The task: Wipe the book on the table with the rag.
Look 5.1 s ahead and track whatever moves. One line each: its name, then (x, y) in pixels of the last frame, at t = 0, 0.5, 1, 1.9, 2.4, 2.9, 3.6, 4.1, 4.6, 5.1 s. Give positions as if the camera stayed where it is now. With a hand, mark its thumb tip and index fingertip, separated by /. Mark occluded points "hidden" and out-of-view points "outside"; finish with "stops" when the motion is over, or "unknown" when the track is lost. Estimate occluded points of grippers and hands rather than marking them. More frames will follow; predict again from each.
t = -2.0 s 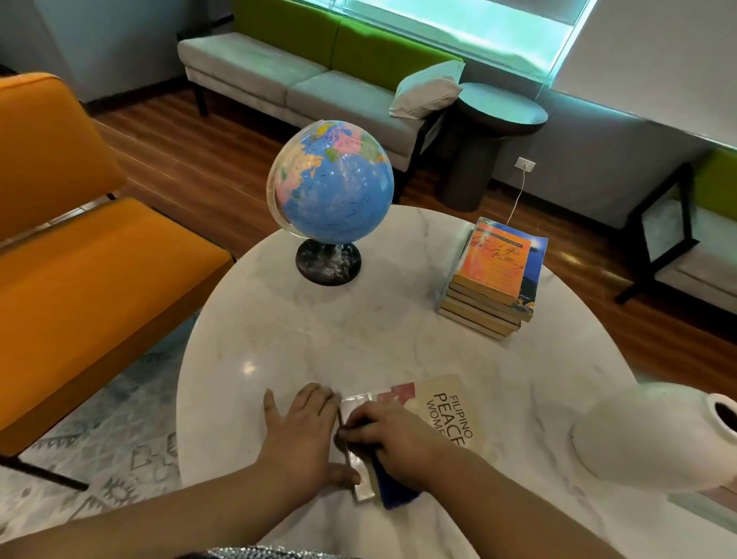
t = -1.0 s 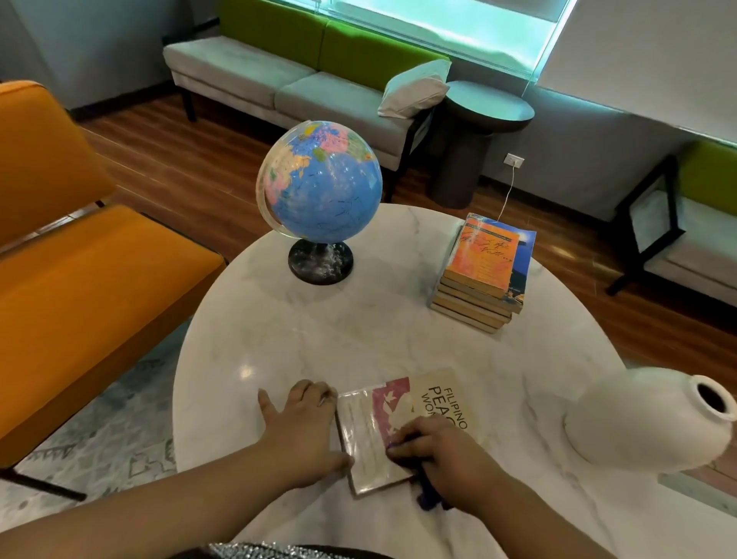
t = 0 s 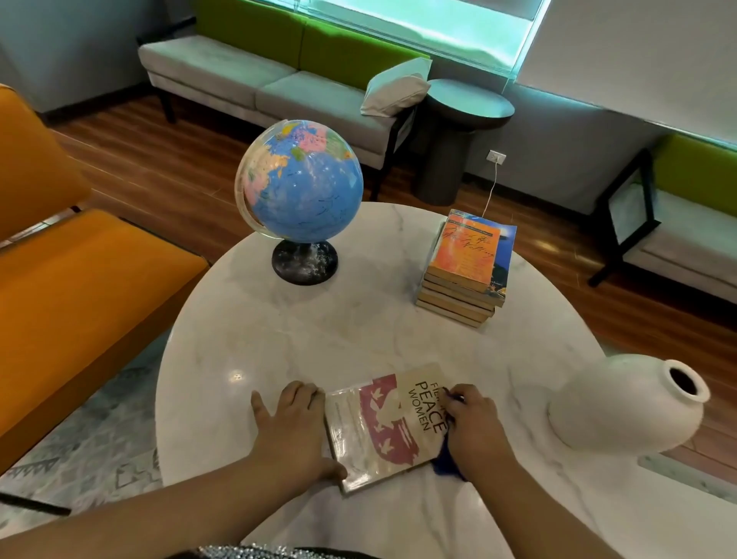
blue rag: (446, 455) (409, 441) (405, 451) (368, 412) (379, 426) (379, 460) (359, 425) (405, 407) (443, 420) (459, 455)
left hand: (351, 466)/(322, 383) (350, 466)/(321, 382) (347, 464)/(319, 380) (336, 475)/(319, 383) (322, 436)/(319, 381) (343, 436)/(321, 381) (348, 454)/(322, 381) (347, 459)/(322, 381) (346, 460)/(332, 382) (346, 461)/(337, 388)
right hand: (448, 412)/(437, 389) (388, 400)/(384, 389) (399, 400)/(381, 388) (369, 445)/(352, 408) (378, 470)/(356, 439) (383, 512)/(360, 486) (366, 440)/(338, 404) (407, 413)/(390, 372) (446, 438)/(426, 395) (453, 467)/(428, 428)

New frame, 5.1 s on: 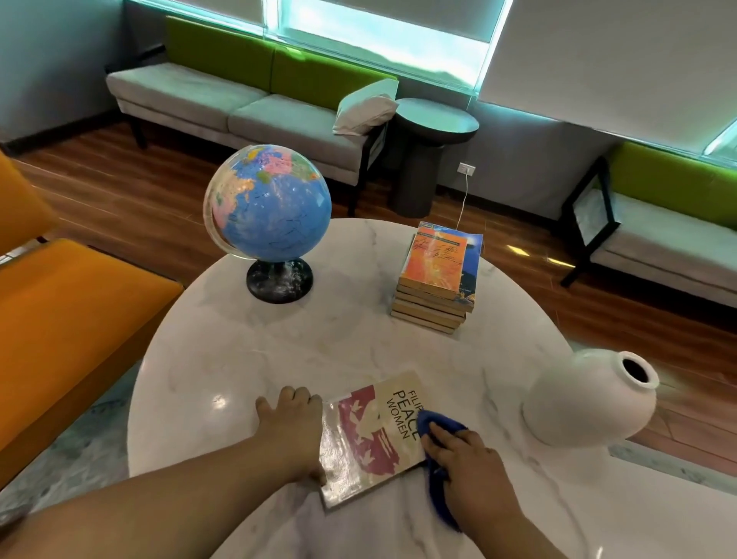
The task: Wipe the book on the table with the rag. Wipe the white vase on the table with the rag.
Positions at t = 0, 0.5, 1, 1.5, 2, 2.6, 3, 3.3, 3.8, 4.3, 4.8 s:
Filipino Peace Women book: (379, 437) (378, 440) (377, 402) (425, 324) (447, 271) (442, 253) stops
blue rag: (439, 461) (447, 471) (465, 468) (441, 454) (468, 346) (461, 331) (462, 345) (453, 379) (467, 422) (545, 437) (592, 479)
left hand: (327, 477)/(316, 404) (329, 462)/(317, 403) (335, 365)/(337, 367) (369, 329)/(377, 328) (410, 286)/(418, 283) (416, 279)/(424, 269) (420, 279)/(420, 260) (450, 388)/(438, 364) (463, 384)/(460, 383) (550, 392)/(563, 394) (605, 393)/(616, 395)
right hand: (434, 473)/(408, 437) (452, 450)/(427, 420) (461, 434)/(441, 420) (426, 396)/(425, 380) (467, 306)/(467, 298) (462, 296)/(466, 269) (473, 302)/(479, 304) (465, 337)/(463, 338) (500, 435)/(485, 420) (548, 453)/(547, 394) (613, 474)/(599, 457)

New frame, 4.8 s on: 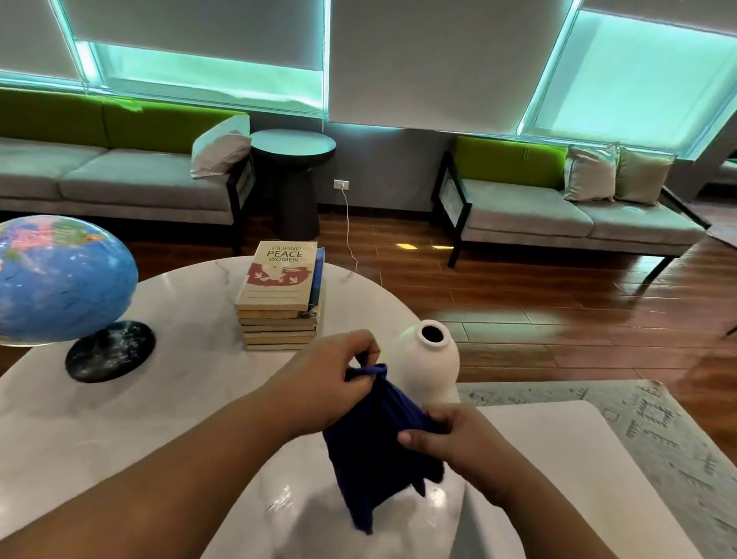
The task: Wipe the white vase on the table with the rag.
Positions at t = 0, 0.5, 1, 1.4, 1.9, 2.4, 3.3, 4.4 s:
blue rag: (377, 447) (443, 442) (510, 409) (485, 421) (409, 406) (392, 408) (392, 410) (373, 414)
white vase: (421, 367) (421, 367) (427, 374) (386, 375) (327, 428) (325, 431) (331, 434) (331, 424)
left hand: (373, 368)/(377, 367) (457, 425)/(465, 419) (441, 331)/(436, 328) (365, 359)/(363, 365) (266, 440)/(273, 458) (264, 443)/(273, 457) (274, 448)/(282, 460) (295, 422)/(292, 450)
right hand: (396, 435)/(393, 424) (455, 395)/(430, 384) (559, 376)/(514, 383) (499, 392)/(489, 380) (404, 407)/(408, 375) (396, 411)/(384, 396) (394, 406)/(381, 393) (375, 426)/(360, 396)

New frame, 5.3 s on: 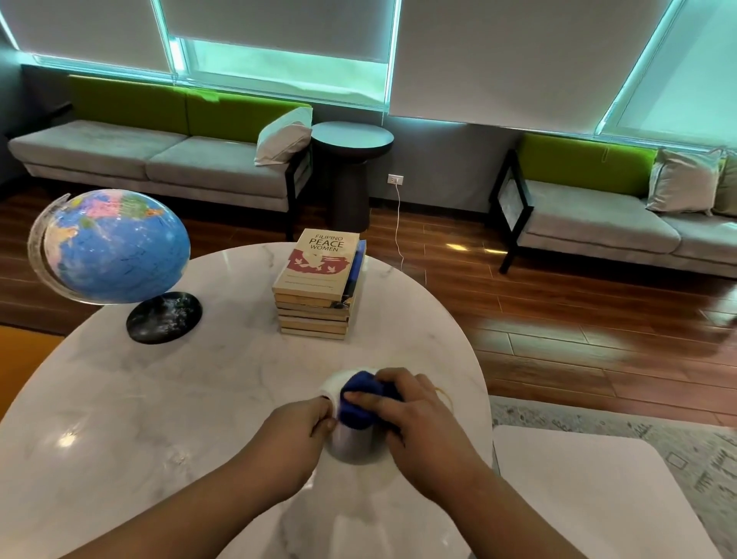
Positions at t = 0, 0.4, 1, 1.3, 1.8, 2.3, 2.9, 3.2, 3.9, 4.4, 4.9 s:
blue rag: (364, 399) (380, 375) (383, 414) (379, 411) (371, 407) (410, 437) (425, 452) (434, 465) (441, 469) (422, 447) (438, 446)
white vase: (355, 417) (364, 418) (368, 415) (368, 417) (367, 415) (361, 421) (360, 425) (360, 428) (367, 429) stops
left hand: (332, 412)/(332, 434) (345, 409)/(339, 433) (335, 404)/(330, 427) (333, 404)/(337, 429) (335, 402)/(345, 423) (318, 415)/(313, 437) (301, 420)/(301, 430) (304, 422)/(301, 440) (307, 419)/(296, 443) (312, 414)/(302, 434) (318, 413)/(315, 432)
right hand: (375, 411)/(344, 383) (380, 383)/(359, 356) (398, 419)/(360, 406) (391, 416)/(354, 399) (383, 416)/(348, 389) (416, 437)/(390, 411) (426, 440)/(415, 415) (434, 447)/(422, 419) (440, 449)/(432, 422) (424, 447)/(408, 418) (440, 443)/(417, 414)

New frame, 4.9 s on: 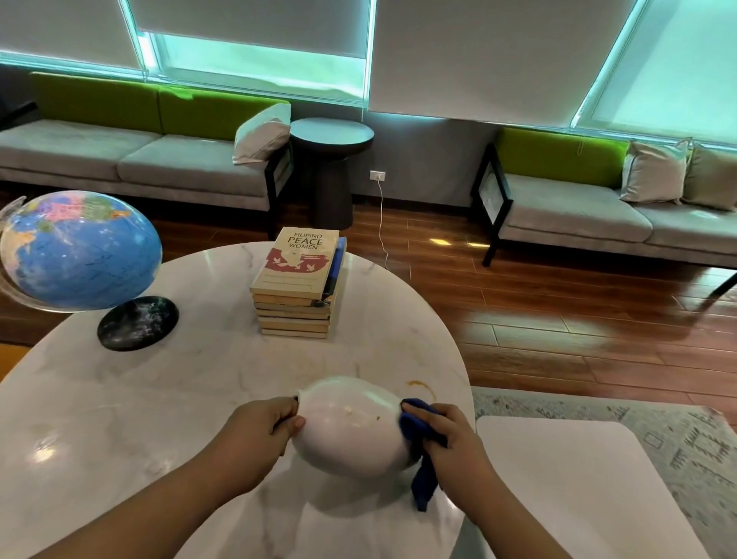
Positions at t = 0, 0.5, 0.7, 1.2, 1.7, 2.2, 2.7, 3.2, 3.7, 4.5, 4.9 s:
blue rag: (420, 440) (394, 426) (408, 437) (395, 420) (376, 414) (383, 398) (389, 403) (387, 400) (398, 417) (412, 438) (407, 441)
left hand: (298, 414)/(294, 434) (306, 406)/(309, 422) (307, 406)/(313, 421) (323, 405)/(315, 433) (332, 411)/(326, 423) (329, 412)/(330, 429) (313, 433)/(325, 442) (314, 416)/(326, 423) (307, 409)/(314, 428) (292, 417)/(278, 440) (294, 418)/(301, 434)
right hand: (423, 437)/(399, 410) (395, 431)/(372, 404) (410, 441)/(389, 407) (391, 420)/(378, 385) (384, 435)/(349, 400) (391, 414)/(359, 385) (385, 428)/(366, 383) (385, 417)/(366, 380) (395, 430)/(378, 391) (410, 442)/(399, 406) (407, 452)/(389, 412)

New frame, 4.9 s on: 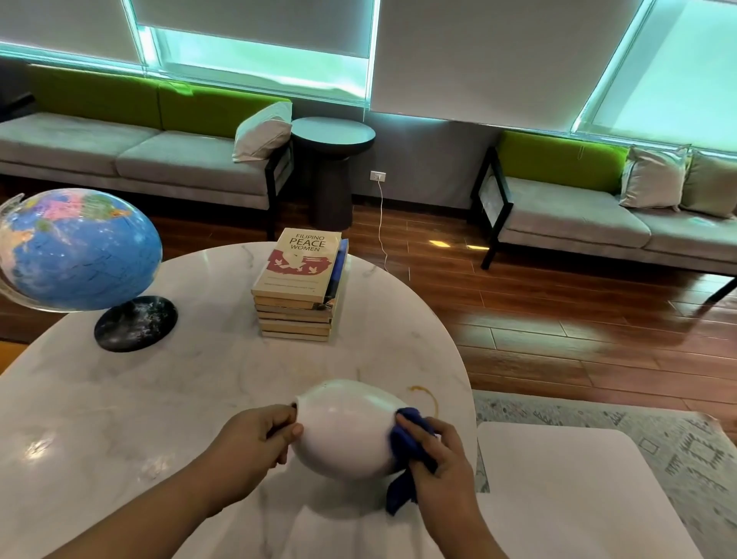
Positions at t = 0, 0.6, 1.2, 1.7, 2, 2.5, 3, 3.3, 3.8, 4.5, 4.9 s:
blue rag: (410, 449) (413, 462) (396, 448) (408, 444) (392, 448) (418, 455) (415, 442) (395, 442) (360, 433) (379, 395) (365, 401)
white vase: (350, 430) (344, 436) (342, 435) (348, 436) (347, 436) (350, 439) (353, 440) (347, 440) (352, 428) (364, 436) (361, 441)
left hand: (296, 424)/(303, 442) (291, 418)/(290, 436) (293, 417)/(294, 431) (301, 412)/(297, 433) (303, 412)/(306, 423) (297, 421)/(304, 438) (300, 425)/(309, 437) (303, 421)/(307, 438) (327, 403)/(330, 408) (342, 410)/(337, 429) (341, 412)/(334, 435)
right hand: (410, 460)/(393, 420) (410, 469)/(396, 436) (396, 456)/(379, 424) (403, 442)/(388, 409) (396, 457)/(371, 421) (419, 457)/(400, 424) (415, 439)/(393, 408) (396, 448)/(371, 415) (366, 462)/(332, 418) (381, 408)/(357, 380) (368, 409)/(342, 378)

